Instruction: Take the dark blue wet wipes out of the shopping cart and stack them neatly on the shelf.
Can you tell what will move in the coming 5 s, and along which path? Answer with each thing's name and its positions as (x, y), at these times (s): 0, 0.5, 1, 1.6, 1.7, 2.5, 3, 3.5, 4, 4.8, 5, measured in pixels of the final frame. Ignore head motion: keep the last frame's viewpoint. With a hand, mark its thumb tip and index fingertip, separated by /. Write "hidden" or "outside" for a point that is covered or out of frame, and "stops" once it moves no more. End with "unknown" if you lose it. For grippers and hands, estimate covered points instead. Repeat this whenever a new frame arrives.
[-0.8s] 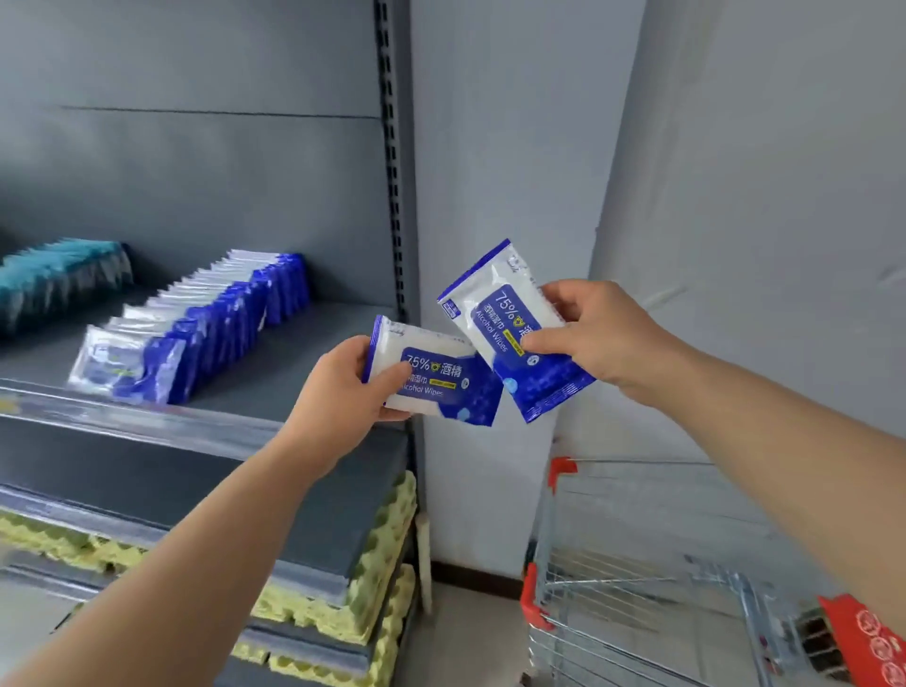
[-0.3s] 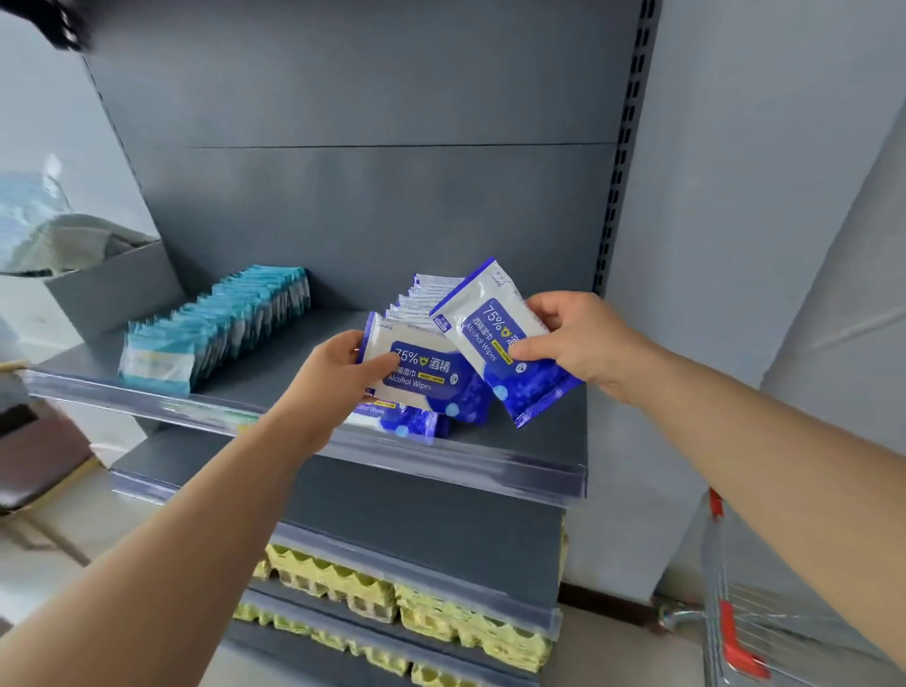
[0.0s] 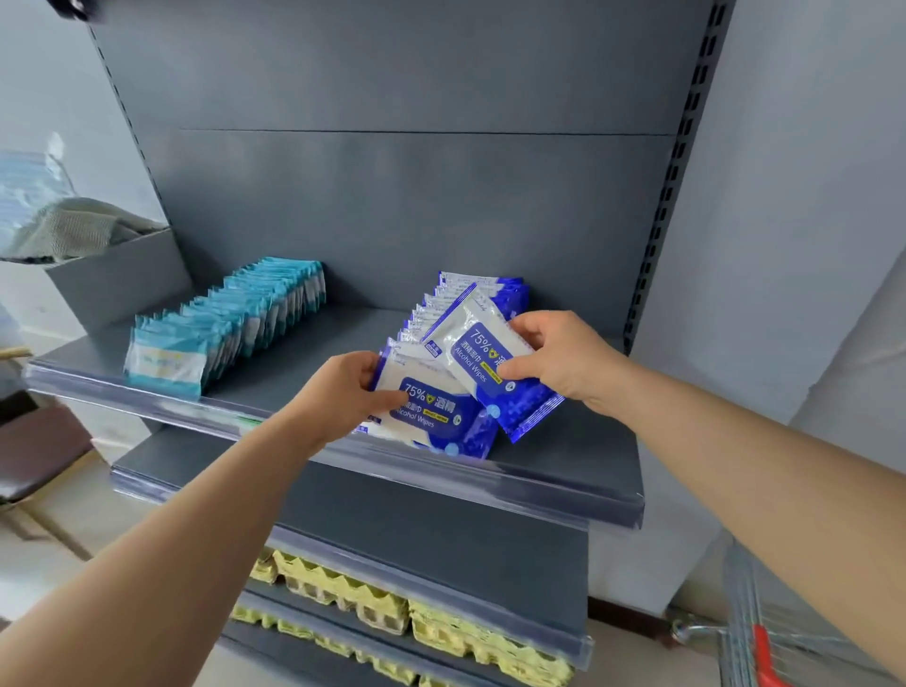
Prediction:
dark blue alcohol wipes pack: (429, 402) (420, 395) (375, 385) hidden hidden hidden hidden hidden hidden hidden hidden
dark blue alcohol wipes pack: (491, 361) (461, 351) (426, 397) (408, 399) (412, 384) (408, 403) (407, 418) stops
left hand: (403, 400)/(403, 380) (398, 381)/(384, 360) (367, 373)/(380, 392) (386, 405)/(379, 382) (390, 397)/(389, 374) (389, 399)/(397, 349) (404, 391)/(409, 317) (401, 391)/(404, 339) (409, 303)/(398, 295) (427, 295)/(436, 307) (440, 276)/(444, 283)
right hand: (497, 374)/(490, 346) (470, 366)/(465, 340) (441, 407)/(440, 373) (424, 417)/(459, 380) (428, 401)/(464, 363) (435, 411)/(458, 353) (424, 406)/(464, 327) (421, 405)/(464, 336) (474, 321)/(502, 314) (506, 304)/(500, 309) (506, 293)/(513, 294)

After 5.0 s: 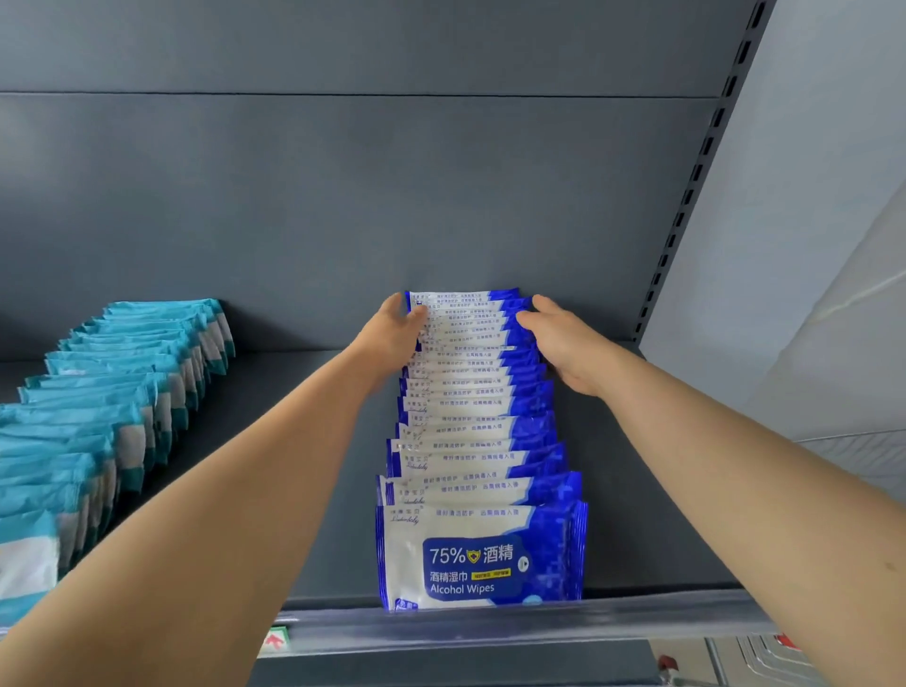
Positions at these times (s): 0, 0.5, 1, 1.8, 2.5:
left hand: (424, 304)/(421, 308) (430, 319)/(416, 328) (459, 569)/(421, 420) (428, 473)/(401, 425) (432, 418)/(421, 394)
right hand: (519, 316)/(517, 312) (513, 320)/(515, 312) (514, 558)/(518, 399) (504, 481)/(528, 397) (502, 434)/(520, 378)

